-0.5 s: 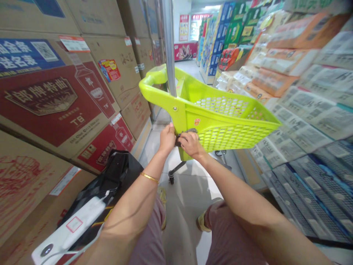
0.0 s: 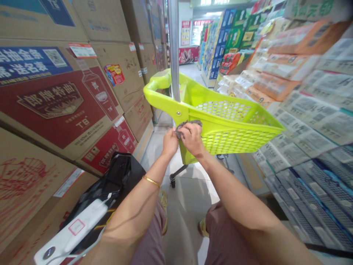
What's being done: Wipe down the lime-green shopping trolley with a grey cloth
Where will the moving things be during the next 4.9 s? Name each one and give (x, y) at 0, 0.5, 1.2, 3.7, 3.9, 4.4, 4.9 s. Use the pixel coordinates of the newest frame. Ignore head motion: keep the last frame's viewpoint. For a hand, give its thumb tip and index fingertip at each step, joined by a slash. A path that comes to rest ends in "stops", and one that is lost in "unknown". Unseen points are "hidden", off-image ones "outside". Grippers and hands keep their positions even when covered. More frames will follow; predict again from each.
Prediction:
grey cloth: (185, 127) (179, 136) (180, 141) (183, 141) (182, 138) (178, 140) (181, 151)
right hand: (181, 132)/(177, 131) (176, 141)/(172, 138) (174, 147)/(172, 147) (176, 150)/(173, 149) (177, 145)/(172, 142) (177, 143)/(174, 141) (177, 155)/(178, 156)

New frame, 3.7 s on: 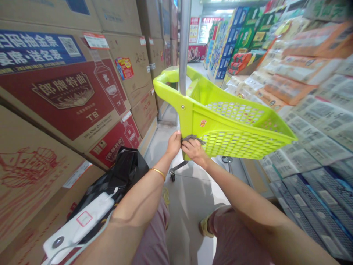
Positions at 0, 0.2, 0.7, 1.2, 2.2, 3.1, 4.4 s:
grey cloth: (191, 140) (191, 136) (187, 138) (188, 150) (190, 128) (186, 121) (187, 120)
left hand: (180, 130)/(183, 136) (181, 133)/(184, 139) (182, 139)/(184, 140) (181, 135)/(184, 140) (181, 130)/(184, 134) (178, 115)/(182, 123) (178, 117)/(184, 124)
right hand: (184, 149)/(181, 148) (185, 144)/(180, 140) (185, 141)/(182, 140) (184, 153)/(184, 154) (186, 131)/(184, 128) (189, 120)/(183, 116) (189, 120)/(184, 116)

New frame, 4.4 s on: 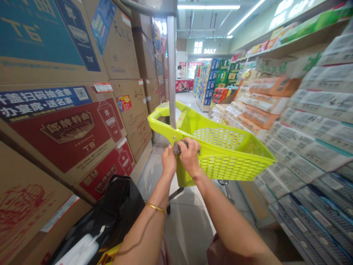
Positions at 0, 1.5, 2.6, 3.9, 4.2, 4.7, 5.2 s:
grey cloth: (179, 147) (195, 140) (195, 140) (214, 147) (197, 143) (212, 148) (194, 142)
left hand: (171, 145)/(176, 151) (191, 145)/(194, 141) (189, 139)/(195, 136) (192, 139)/(193, 141) (192, 140)/(193, 141) (189, 137)/(190, 140) (188, 137)/(188, 140)
right hand: (181, 147)/(176, 144) (203, 134)/(199, 139) (196, 142)/(195, 135) (211, 149)/(209, 144) (195, 145)/(193, 138) (210, 151)/(207, 145) (196, 146)/(193, 140)

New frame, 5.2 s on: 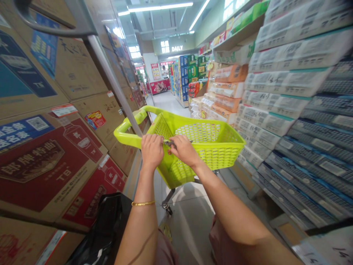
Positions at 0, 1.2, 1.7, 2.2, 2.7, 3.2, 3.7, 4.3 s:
grey cloth: (170, 143) (191, 145) (188, 145) (177, 144) (192, 145) (184, 145) (188, 145) (199, 145)
left hand: (162, 140)/(164, 142) (175, 141)/(173, 144) (174, 142)/(173, 144) (174, 142)/(173, 145) (175, 142)/(174, 144) (174, 142)/(173, 144) (184, 143)/(184, 145) (186, 143)/(184, 145)
right hand: (172, 146)/(168, 141) (191, 146)/(188, 142) (188, 147)/(185, 143) (177, 147)/(173, 141) (192, 146)/(189, 142) (184, 146)/(181, 142) (187, 147)/(183, 143) (198, 147)/(195, 143)

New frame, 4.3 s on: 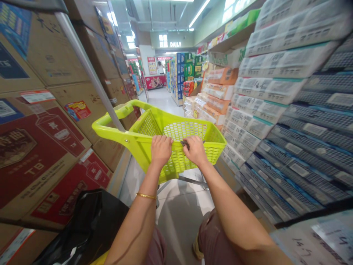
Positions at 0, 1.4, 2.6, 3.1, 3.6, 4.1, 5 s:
lime-green shopping trolley: (163, 138) (160, 138) (159, 137) (159, 138) (159, 138) (158, 138) (154, 138)
grey cloth: (185, 144) (189, 145) (186, 146) (184, 146) (177, 143) (193, 147) (185, 145)
left hand: (172, 141)/(171, 143) (168, 140)/(167, 142) (175, 140)/(174, 144) (175, 141)/(174, 143) (174, 142)/(174, 144) (173, 141)/(173, 143) (179, 144)/(179, 146)
right hand: (185, 145)/(182, 141) (186, 145)/(188, 141) (187, 143)/(186, 142) (185, 143)/(185, 142) (177, 141)/(177, 142) (192, 140)/(192, 142) (182, 148)/(181, 142)

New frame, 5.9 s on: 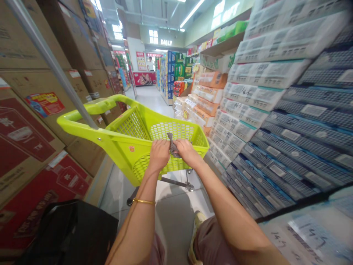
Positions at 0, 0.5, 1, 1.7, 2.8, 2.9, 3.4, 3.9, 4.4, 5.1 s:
grey cloth: (173, 146) (185, 148) (189, 148) (188, 148) (193, 148) (191, 148) (188, 148) (185, 149) (201, 149) (188, 149)
left hand: (170, 147)/(171, 148) (173, 145)/(172, 147) (170, 146)/(170, 147) (170, 146)/(170, 147) (174, 145)/(174, 147) (178, 147)/(178, 148) (183, 147)/(181, 148) (181, 148)/(181, 150) (181, 148)/(183, 146) (180, 161)/(179, 156)
right hand: (175, 152)/(170, 142) (186, 148)/(183, 145) (190, 149)/(188, 145) (190, 149)/(186, 144) (197, 149)/(191, 144) (196, 149)/(191, 144) (193, 150)/(186, 145) (190, 151)/(183, 146) (206, 151)/(198, 146) (194, 151)/(186, 146)

